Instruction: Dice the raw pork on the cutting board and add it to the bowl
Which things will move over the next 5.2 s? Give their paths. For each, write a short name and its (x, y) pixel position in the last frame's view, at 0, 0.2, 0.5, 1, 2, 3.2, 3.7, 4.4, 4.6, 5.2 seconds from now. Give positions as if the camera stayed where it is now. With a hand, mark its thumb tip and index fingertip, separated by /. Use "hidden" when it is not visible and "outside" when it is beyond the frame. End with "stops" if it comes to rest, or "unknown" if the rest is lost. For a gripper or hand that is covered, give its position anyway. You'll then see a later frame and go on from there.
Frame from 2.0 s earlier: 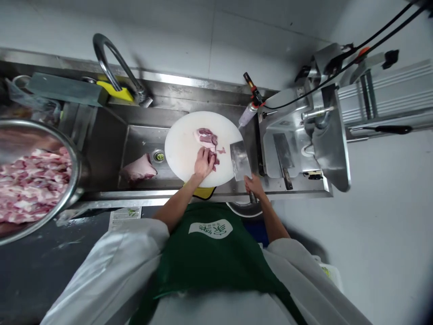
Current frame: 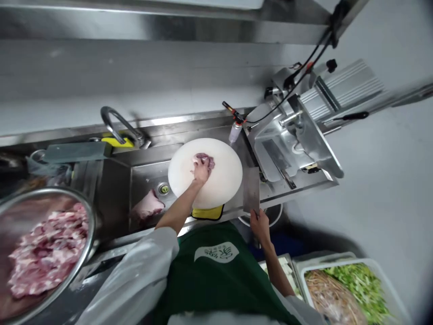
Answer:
steel cleaver: (252, 190) (251, 188) (247, 176) (237, 176) (213, 173) (202, 156) (204, 146) (210, 175) (201, 165) (202, 166)
slab of raw pork: (204, 162) (203, 159) (206, 156) (200, 169) (207, 176) (206, 177) (204, 175) (207, 181) stops
left hand: (212, 168)/(210, 163) (207, 160)/(205, 159) (198, 152)/(199, 156) (206, 174)/(205, 166) (208, 170)/(209, 173) (208, 172)/(208, 173) (187, 178)/(188, 179) (204, 173)/(206, 174) stops
right hand: (251, 209)/(250, 213) (252, 206)/(249, 211) (251, 194)/(251, 198) (245, 193)/(244, 196) (226, 186)/(221, 184) (214, 166)/(215, 167) (218, 167)/(218, 166) (220, 186)/(219, 186) (218, 183)/(218, 184) (216, 181)/(215, 182)

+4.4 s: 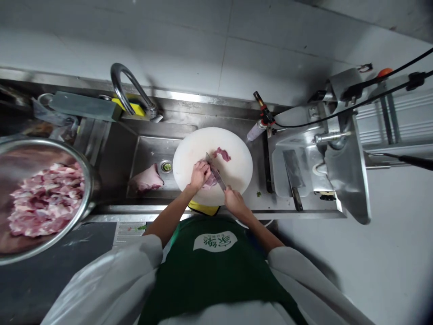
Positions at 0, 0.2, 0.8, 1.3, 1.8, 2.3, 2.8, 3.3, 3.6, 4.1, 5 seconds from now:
steel cleaver: (215, 172) (209, 158) (209, 159) (218, 145) (216, 170) (211, 173) (204, 161) (196, 148) (201, 150) (205, 149) (204, 157)
slab of raw pork: (210, 176) (210, 174) (209, 174) (209, 175) (206, 174) (207, 178) (207, 176) (203, 173) stops
left hand: (210, 167)/(212, 169) (209, 167)/(211, 168) (209, 168)/(211, 169) (206, 168)/(207, 169) (195, 170)/(196, 171) (205, 171)/(206, 171) (205, 172)/(207, 171) (203, 168)/(205, 167) (203, 170)/(202, 168) (199, 172)/(198, 171) (201, 160)/(203, 161)
right hand: (224, 186)/(222, 185) (222, 182)/(221, 182) (220, 179)/(219, 180) (229, 163)/(231, 163) (228, 186)/(228, 187) (222, 190)/(221, 188) (219, 186)/(217, 184) (210, 169)/(209, 168) (212, 166)/(213, 166) (214, 164)/(214, 165) (214, 180)/(213, 177)

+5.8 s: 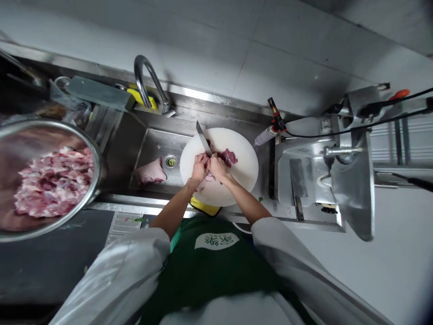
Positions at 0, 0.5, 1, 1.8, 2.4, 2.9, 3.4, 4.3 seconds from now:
steel cleaver: (204, 140) (227, 170) (227, 169) (228, 166) (210, 183) (210, 170) (210, 169) (205, 145)
slab of raw pork: (209, 172) (208, 165) (208, 166) (212, 162) (206, 178) stops
left hand: (209, 162)/(211, 163) (204, 164)/(203, 160) (205, 169)/(203, 169) (205, 174)/(205, 172) (207, 184)/(208, 183) (209, 181)/(210, 182) stops
right hand: (213, 165)/(213, 162) (235, 189)/(235, 191) unknown

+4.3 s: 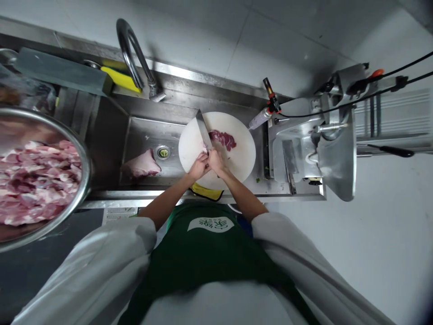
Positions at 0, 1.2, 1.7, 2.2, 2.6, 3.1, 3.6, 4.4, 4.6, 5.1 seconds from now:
steel cleaver: (204, 131) (247, 162) (249, 163) (219, 159) (215, 139) (205, 144) (221, 131) (218, 154) (224, 154) (217, 141)
slab of raw pork: (206, 162) (206, 157) (211, 159) (208, 166) (207, 165) (196, 170) (204, 170) (204, 170) (212, 169) (208, 170)
left hand: (212, 165)/(212, 167) (208, 162)/(207, 162) (211, 161)/(205, 161) (207, 170)/(201, 174) (204, 168)/(199, 175) (182, 164)/(183, 169) (189, 176)/(185, 177) (205, 170)/(202, 170) (212, 168)/(208, 171) (205, 174)/(201, 176)
right hand: (210, 152)/(210, 152) (248, 181)/(245, 181) (251, 186)/(249, 185) (226, 178)/(225, 177) (220, 163)/(219, 163) (214, 162)/(214, 161) (226, 162)/(226, 160) (225, 173)/(225, 172) (233, 171)/(232, 171) (226, 171)/(225, 169)

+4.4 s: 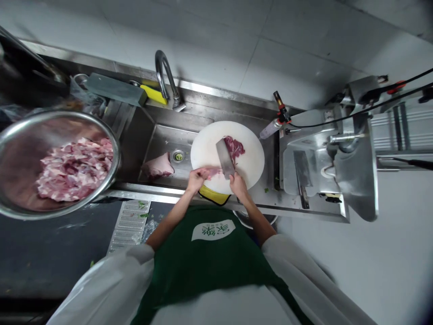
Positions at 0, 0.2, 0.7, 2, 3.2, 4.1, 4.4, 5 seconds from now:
steel cleaver: (225, 158) (231, 159) (225, 145) (216, 154) (272, 177) (241, 140) (209, 153) (211, 144)
slab of raw pork: (210, 172) (218, 172) (214, 173) (211, 177) (224, 159) (208, 165) (205, 168) (205, 170)
left hand: (212, 171)/(209, 171) (218, 171)/(215, 174) (212, 176)/(207, 178) (204, 179)/(203, 181) (222, 159)/(224, 157) (203, 175)/(199, 172) stops
right hand: (231, 176)/(231, 177) (238, 176)/(238, 176) (231, 173)/(231, 173) (224, 176)/(225, 175) (269, 197)/(266, 200) (247, 170)/(246, 170) (220, 171)/(219, 171) (220, 169)/(220, 170)

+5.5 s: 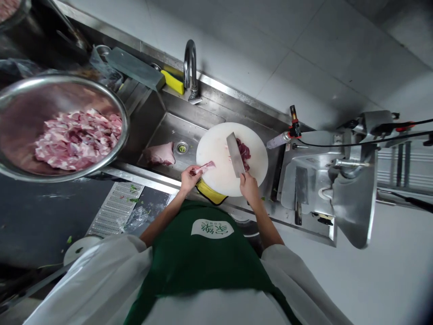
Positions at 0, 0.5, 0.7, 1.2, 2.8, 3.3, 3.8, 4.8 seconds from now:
steel cleaver: (235, 155) (214, 165) (235, 166) (228, 136) (230, 141) (270, 173) (271, 179) (239, 172)
slab of raw pork: (205, 167) (206, 168) (205, 167) (241, 155) (241, 155) (241, 156) (241, 157) (214, 152)
left hand: (202, 171)/(199, 169) (200, 171)/(198, 169) (207, 169)/(205, 168) (190, 168)/(191, 170) (218, 174)/(218, 174) unknown
right hand: (242, 175)/(242, 176) (224, 182)/(225, 183) (241, 184)/(241, 187) (230, 170)/(230, 168) (232, 160)/(230, 162) (265, 192)/(260, 195) (265, 195)/(261, 199) (244, 190)/(243, 192)

